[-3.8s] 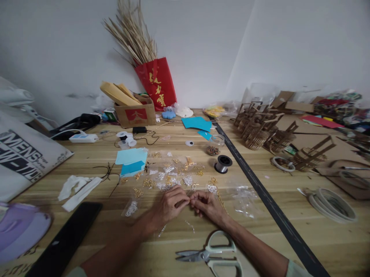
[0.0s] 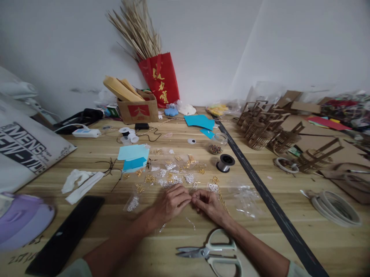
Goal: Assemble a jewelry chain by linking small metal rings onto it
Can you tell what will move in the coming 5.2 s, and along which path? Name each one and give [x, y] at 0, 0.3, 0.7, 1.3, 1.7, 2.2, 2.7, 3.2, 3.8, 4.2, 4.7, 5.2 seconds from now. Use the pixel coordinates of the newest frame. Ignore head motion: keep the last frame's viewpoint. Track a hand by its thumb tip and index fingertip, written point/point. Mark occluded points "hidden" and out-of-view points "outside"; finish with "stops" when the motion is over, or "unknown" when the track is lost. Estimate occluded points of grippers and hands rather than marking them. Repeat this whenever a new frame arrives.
right hand: [191, 198]/[193, 203] [191, 199]/[193, 203] [191, 199]/[194, 204] [190, 201]/[192, 203] [197, 191]/[198, 198] [196, 197]/[197, 200] [194, 203]/[200, 208] [196, 201]/[196, 204] [192, 205]/[193, 207] [193, 202]/[194, 206] [193, 201]/[194, 204] [194, 199]/[195, 202]

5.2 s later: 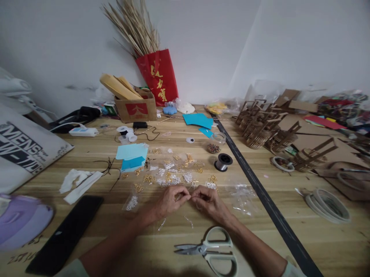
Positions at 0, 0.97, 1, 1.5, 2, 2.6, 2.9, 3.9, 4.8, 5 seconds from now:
thin jewelry chain: [191, 199] [190, 193] [190, 192] [191, 190] stops
left hand: [188, 195]/[188, 200] [170, 187]/[172, 188] [170, 187]/[172, 189] [163, 182]/[166, 185] [163, 179]/[165, 182] [164, 180]/[166, 183] [164, 180]/[166, 183] [163, 180]/[165, 184] [178, 170]/[181, 172] [182, 166]/[183, 169]
right hand: [192, 198]/[193, 201] [192, 197]/[192, 200] [192, 198]/[192, 200] [192, 197]/[193, 204] [196, 190]/[198, 195] [196, 189]/[198, 195] [195, 190]/[198, 195] [193, 193]/[197, 198] stops

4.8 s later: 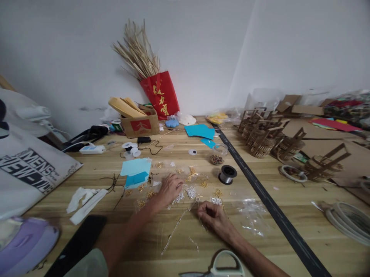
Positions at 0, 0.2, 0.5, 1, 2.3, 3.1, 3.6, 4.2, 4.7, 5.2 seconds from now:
left hand: [181, 185]/[184, 187] [185, 181]/[187, 183] [187, 180]/[186, 183] [186, 178]/[187, 183] [181, 203]/[179, 203] [185, 213]/[184, 212] [186, 214]/[185, 215] [188, 217]/[185, 216] [187, 215]/[185, 215] [185, 211]/[186, 213]

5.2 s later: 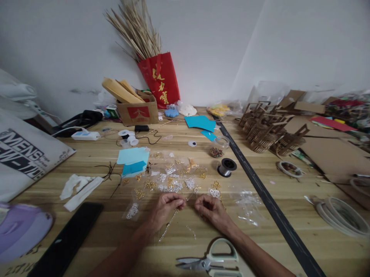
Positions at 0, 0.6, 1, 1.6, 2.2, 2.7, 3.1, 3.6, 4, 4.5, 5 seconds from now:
thin jewelry chain: [194, 202] [193, 205] [192, 209] stops
left hand: [184, 201]/[184, 203] [187, 207]/[188, 206] [188, 209]/[188, 208] [189, 209]/[188, 209] [189, 210]/[187, 210] [190, 210]/[188, 210] [189, 210]/[188, 211] [188, 211]/[188, 211] [187, 211]/[189, 213] stops
right hand: [194, 205]/[198, 210] [193, 208]/[197, 213] [190, 212]/[195, 218] [192, 213]/[195, 218] [191, 213]/[195, 218] [191, 213]/[195, 218] [192, 213]/[195, 218] [193, 214]/[195, 218] [193, 215]/[195, 219] [192, 212]/[195, 217] [189, 212]/[190, 209]

